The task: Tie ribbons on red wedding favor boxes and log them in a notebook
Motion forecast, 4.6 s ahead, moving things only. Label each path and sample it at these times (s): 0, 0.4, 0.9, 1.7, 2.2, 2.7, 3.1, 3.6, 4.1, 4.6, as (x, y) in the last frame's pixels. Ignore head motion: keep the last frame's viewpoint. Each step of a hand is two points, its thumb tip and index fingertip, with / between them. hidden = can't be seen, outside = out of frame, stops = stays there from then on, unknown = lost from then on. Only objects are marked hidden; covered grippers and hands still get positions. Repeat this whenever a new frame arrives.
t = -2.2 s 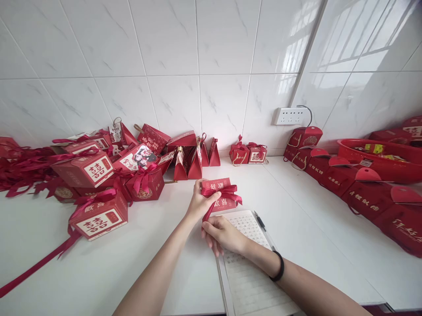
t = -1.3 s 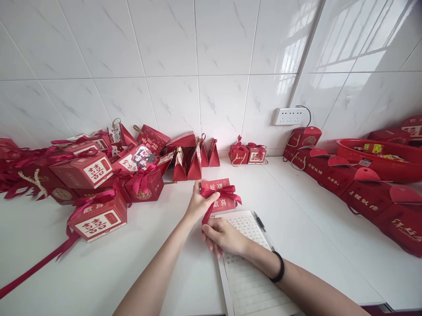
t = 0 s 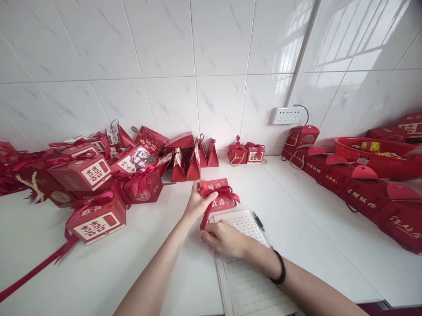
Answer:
left hand: (216, 191)/(207, 183) (217, 191)/(207, 183) (217, 191)/(207, 183) (218, 191)/(204, 177) (208, 189)/(204, 192) (206, 189)/(203, 198) (204, 190)/(203, 199) (202, 188)/(202, 199) (201, 189)/(203, 198) (207, 188)/(201, 200)
right hand: (202, 234)/(211, 245) (229, 191)/(235, 201) (228, 206)/(237, 210) (226, 190)/(223, 189) (228, 188)/(230, 196) (226, 189)/(232, 197) (227, 188)/(232, 196) (228, 187)/(233, 197) (230, 185)/(237, 197) (226, 188)/(227, 190)

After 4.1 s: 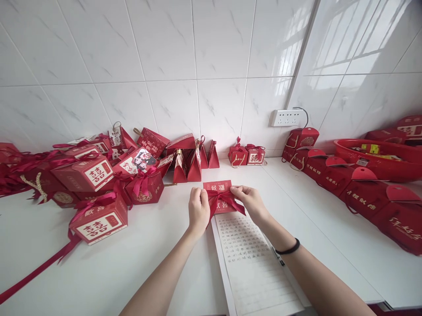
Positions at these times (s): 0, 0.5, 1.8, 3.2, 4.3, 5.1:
left hand: (203, 190)/(204, 199) (208, 189)/(203, 201) (205, 192)/(206, 196) (206, 189)/(203, 201) (219, 195)/(207, 182) (220, 194)/(208, 183)
right hand: (231, 186)/(238, 198) (227, 189)/(227, 191) (234, 184)/(236, 195) (218, 213)/(212, 210) (215, 220)/(214, 227) (235, 195)/(237, 203)

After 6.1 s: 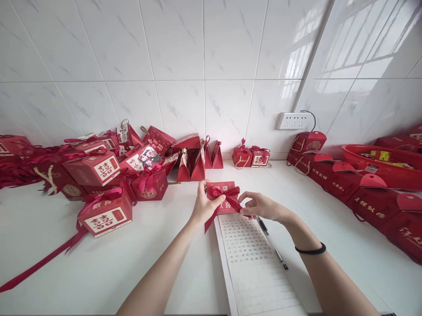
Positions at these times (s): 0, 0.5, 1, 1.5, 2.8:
left hand: (223, 195)/(212, 184) (225, 197)/(215, 180) (216, 188)/(213, 193) (214, 188)/(212, 195) (220, 199)/(210, 173)
right hand: (238, 211)/(239, 205) (243, 181)/(240, 200) (235, 190)/(239, 200) (237, 188)/(241, 198) (253, 197)/(246, 169)

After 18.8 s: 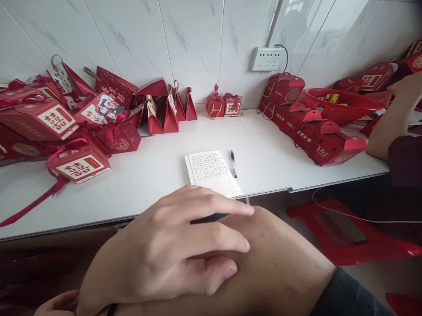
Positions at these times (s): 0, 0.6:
left hand: (226, 261)/(243, 258) (229, 247)/(221, 245)

